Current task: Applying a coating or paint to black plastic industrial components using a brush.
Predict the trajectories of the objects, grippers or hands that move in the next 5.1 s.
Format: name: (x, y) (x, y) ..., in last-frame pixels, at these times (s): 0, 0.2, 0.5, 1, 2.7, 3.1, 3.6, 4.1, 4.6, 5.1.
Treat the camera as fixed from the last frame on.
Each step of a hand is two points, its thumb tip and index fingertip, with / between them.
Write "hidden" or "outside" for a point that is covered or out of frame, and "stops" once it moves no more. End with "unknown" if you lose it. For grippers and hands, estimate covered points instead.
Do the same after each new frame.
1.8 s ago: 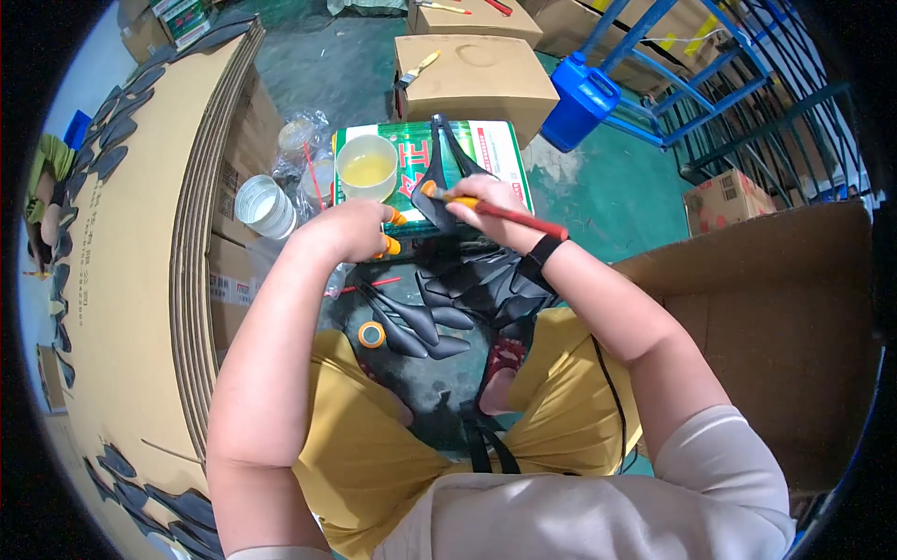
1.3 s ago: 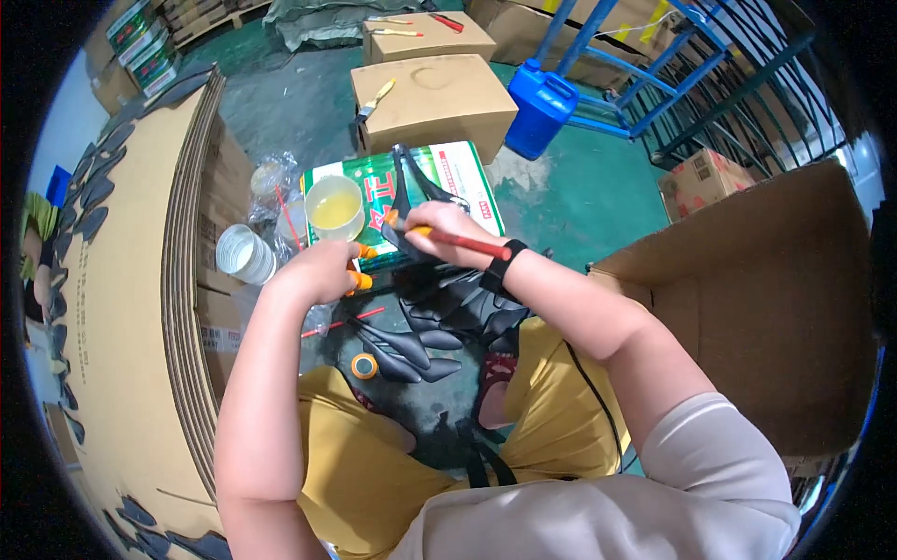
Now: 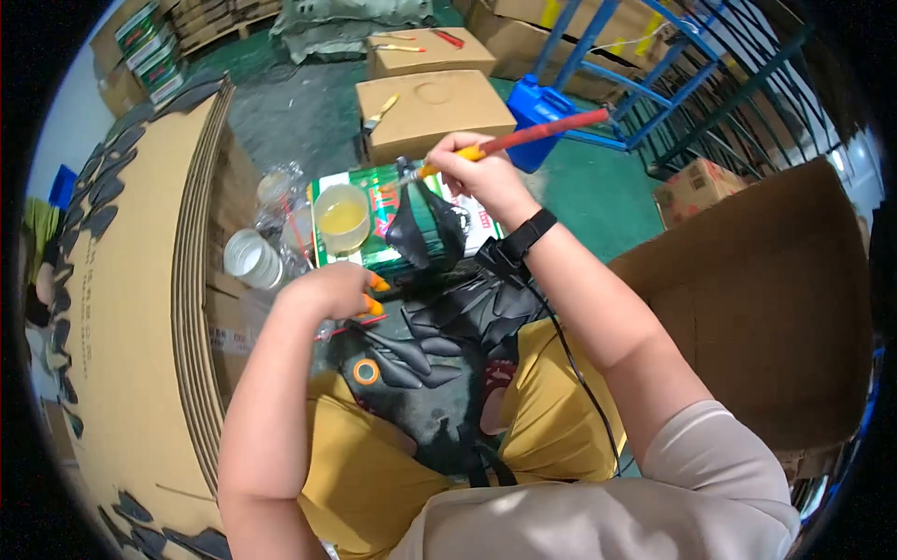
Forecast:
red and yellow handled brush: (488, 148) (402, 160) (359, 166) (372, 172) (466, 202) (454, 208) (461, 201) (491, 213) stops
left hand: (370, 311)/(375, 294) (399, 347)/(409, 333) (390, 348)/(408, 327) (385, 355)/(398, 332) (429, 379)/(433, 360) (428, 371)/(431, 362) (423, 374)/(429, 361) (414, 368)/(421, 360) (420, 365)/(429, 355) (419, 364)/(421, 353)
right hand: (428, 163)/(428, 172) (361, 188)/(366, 185) (337, 204)/(344, 199) (346, 193)/(348, 192) (424, 219)/(431, 223) (416, 224)/(421, 227) (420, 213)/(426, 216) (447, 233)/(452, 240) (450, 231)/(455, 241) (449, 225)/(455, 236)

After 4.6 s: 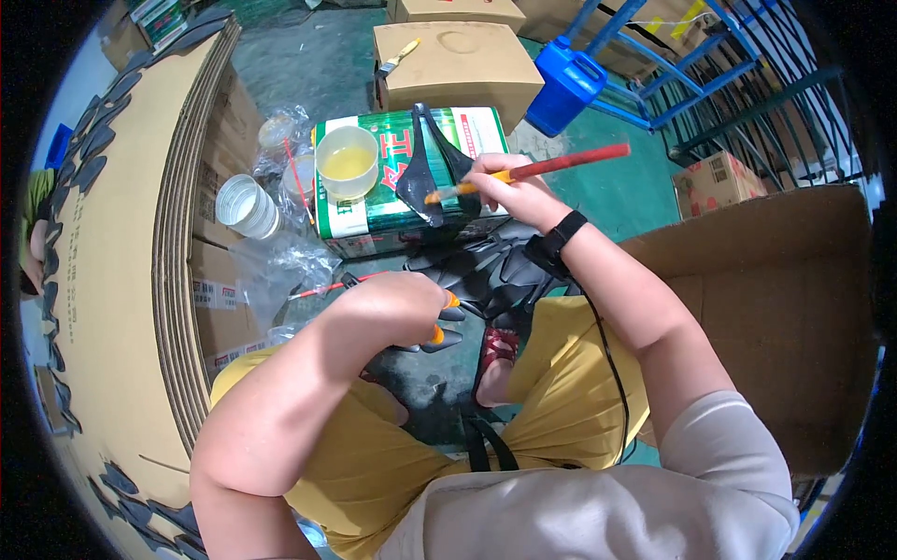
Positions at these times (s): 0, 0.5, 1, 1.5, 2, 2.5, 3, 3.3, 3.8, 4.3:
red and yellow handled brush: (523, 172) (524, 174) (519, 186) (619, 151) (664, 115) (668, 116) (690, 122) (668, 116) (579, 80) (543, 75)
black V-shaped plastic component: (429, 165) (429, 165) (429, 165) (429, 165) (429, 165) (434, 182) (472, 97) outside (38, 318) (85, 418)
left hand: (426, 332)/(437, 321) (425, 331)/(428, 317) (426, 334)/(427, 318) (352, 223)/(361, 191) (388, 98)/(385, 88) (403, 115)/(401, 107) (419, 31)/(417, 21) outside (87, 345)/(88, 337) (115, 409)/(117, 404)
right hand: (472, 186)/(476, 197) (473, 179)/(478, 192) (472, 194)/(477, 204) (594, 122)/(569, 130) (661, 91)/(636, 77) (664, 90)/(638, 78) (687, 97)/(667, 84) (654, 86)/(636, 86) (558, 53)/(539, 55) (517, 54)/(498, 61)

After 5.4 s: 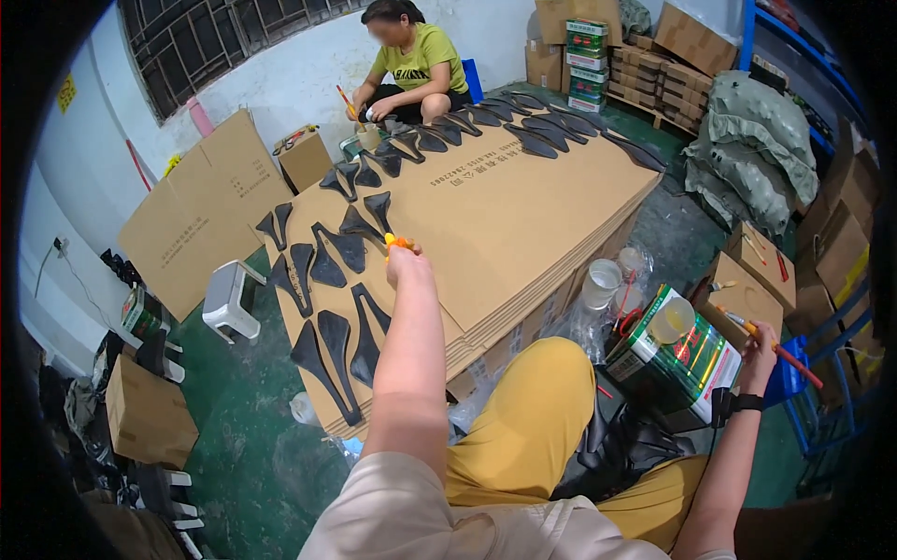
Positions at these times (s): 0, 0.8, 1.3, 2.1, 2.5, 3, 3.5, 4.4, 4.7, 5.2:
red and yellow handled brush: (769, 343) (770, 345) (770, 347) (763, 345) (762, 344) (761, 344) (787, 360) (800, 396) (797, 397) (768, 370)
black V-shaped plastic component: (594, 423) (594, 423) (594, 423) (594, 423) (594, 423) (594, 423) (594, 423) (615, 434) (702, 393) (720, 340)
left hand: (392, 244)/(393, 241) (391, 251)/(394, 245) (388, 252)/(395, 244) (391, 250)/(400, 243) (394, 244)/(404, 244) (384, 250)/(381, 249) (628, 318)/(628, 326) (608, 430)/(609, 421) (685, 377)/(683, 374) (692, 320)/(698, 298)
right hand: (764, 324)/(756, 324) (762, 327)/(754, 328) (760, 327)/(753, 329) (758, 328)/(749, 329) (756, 328)/(747, 328) (755, 328)/(746, 329) (783, 330)/(776, 317) (806, 353)/(794, 345) (805, 354)/(797, 345) (764, 334)/(752, 334)

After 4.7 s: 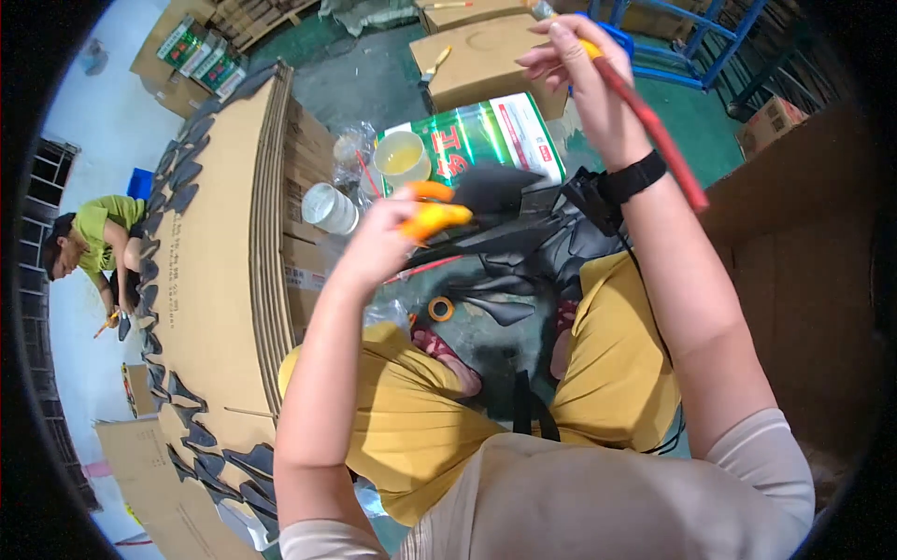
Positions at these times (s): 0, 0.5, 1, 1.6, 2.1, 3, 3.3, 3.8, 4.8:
red and yellow handled brush: (614, 81) (524, 103) (489, 114) (494, 94) (484, 108) (417, 99) (437, 85) (421, 111) (455, 37)
black V-shaped plastic component: (484, 210) (403, 167) (408, 146) (407, 149) (398, 157) (363, 180) (348, 185) (332, 172) (349, 154)
left hand: (443, 221)/(447, 213) (354, 191)/(344, 157) (380, 200)/(366, 168) (396, 217)/(398, 191) (395, 221)/(402, 191) (377, 180)/(372, 155) (347, 189)/(341, 166) (329, 184)/(319, 162) (344, 169)/(338, 146)
right hand: (556, 29)/(535, 33) (457, 83)/(450, 97) (419, 99)/(409, 90) (440, 114)/(407, 84) (410, 100)/(396, 83) (353, 113)/(343, 108) (383, 79)/(366, 96) (397, 141)/(405, 140) (418, 56)/(415, 68)

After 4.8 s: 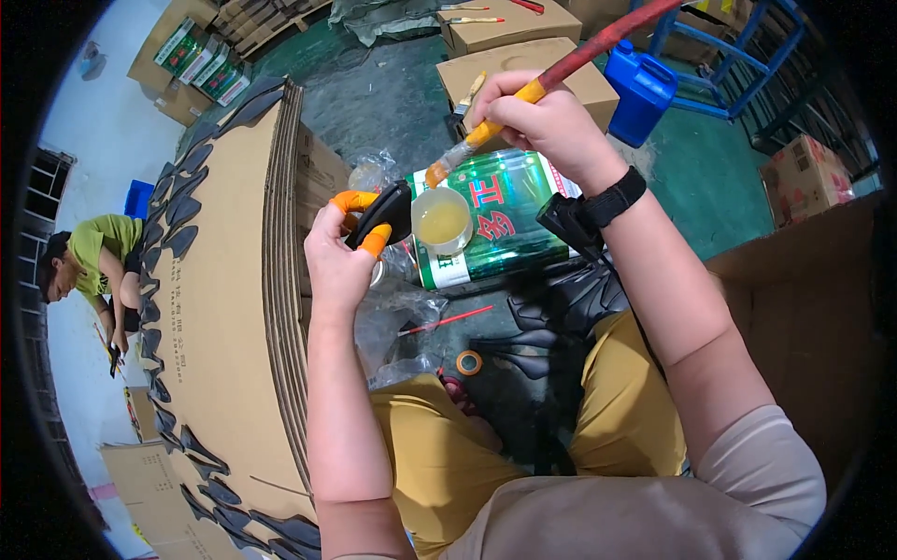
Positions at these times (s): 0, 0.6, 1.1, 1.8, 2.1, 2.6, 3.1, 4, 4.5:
red and yellow handled brush: (537, 88) (529, 86) (523, 87) (525, 77) (534, 90) (528, 94) (522, 96) (503, 140) (497, 164)
black V-shaped plastic component: (384, 217) (382, 221) (377, 225) (368, 225) (363, 229) (356, 233) (355, 237) (323, 229) (323, 234)
left hand: (378, 233)/(371, 204) (379, 239)/(371, 206) (377, 242)/(367, 210) (359, 238)/(340, 201) (348, 242)/(333, 199) (333, 240)/(327, 201) (333, 246)/(324, 204) (275, 229)/(289, 199) (275, 226)/(289, 197)
right hand: (486, 108)/(480, 124) (478, 112)/(471, 130) (467, 106)/(461, 125) (474, 74)/(461, 102) (457, 98)/(448, 126) (457, 112)/(452, 138) (466, 114)/(465, 139) (423, 162)/(418, 180) (418, 171)/(410, 183)

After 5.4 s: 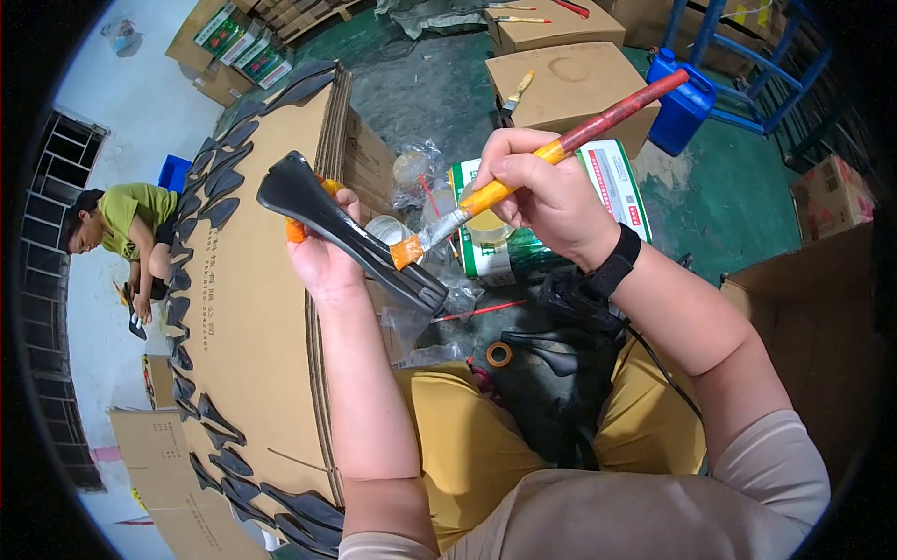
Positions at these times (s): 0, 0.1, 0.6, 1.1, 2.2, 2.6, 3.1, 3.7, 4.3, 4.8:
red and yellow handled brush: (540, 160) (536, 162) (541, 173) (555, 191) (511, 152) (486, 170) (615, 103) (620, 105) (597, 109) (592, 109)
black V-shaped plastic component: (334, 221) (321, 225) (290, 230) (305, 223) (309, 177) (326, 177) (390, 156) (403, 158) (385, 156) (364, 167)
left hand: (289, 206)/(297, 182) (277, 211)/(281, 192) (250, 237)/(256, 220) (264, 238)/(278, 216) (278, 218)/(270, 200) (309, 211)/(308, 189) (387, 178)/(359, 153) (401, 177)/(374, 150) (363, 197)/(348, 165) (331, 221)/(329, 189)
right hand: (495, 163)/(490, 185) (495, 165)/(490, 185) (505, 173)/(493, 191) (506, 222)/(484, 216) (483, 186)/(489, 181) (480, 191)/(486, 192) (581, 100)/(567, 113) (571, 103)/(559, 118) (557, 102)/(544, 116) (553, 102)/(540, 116)

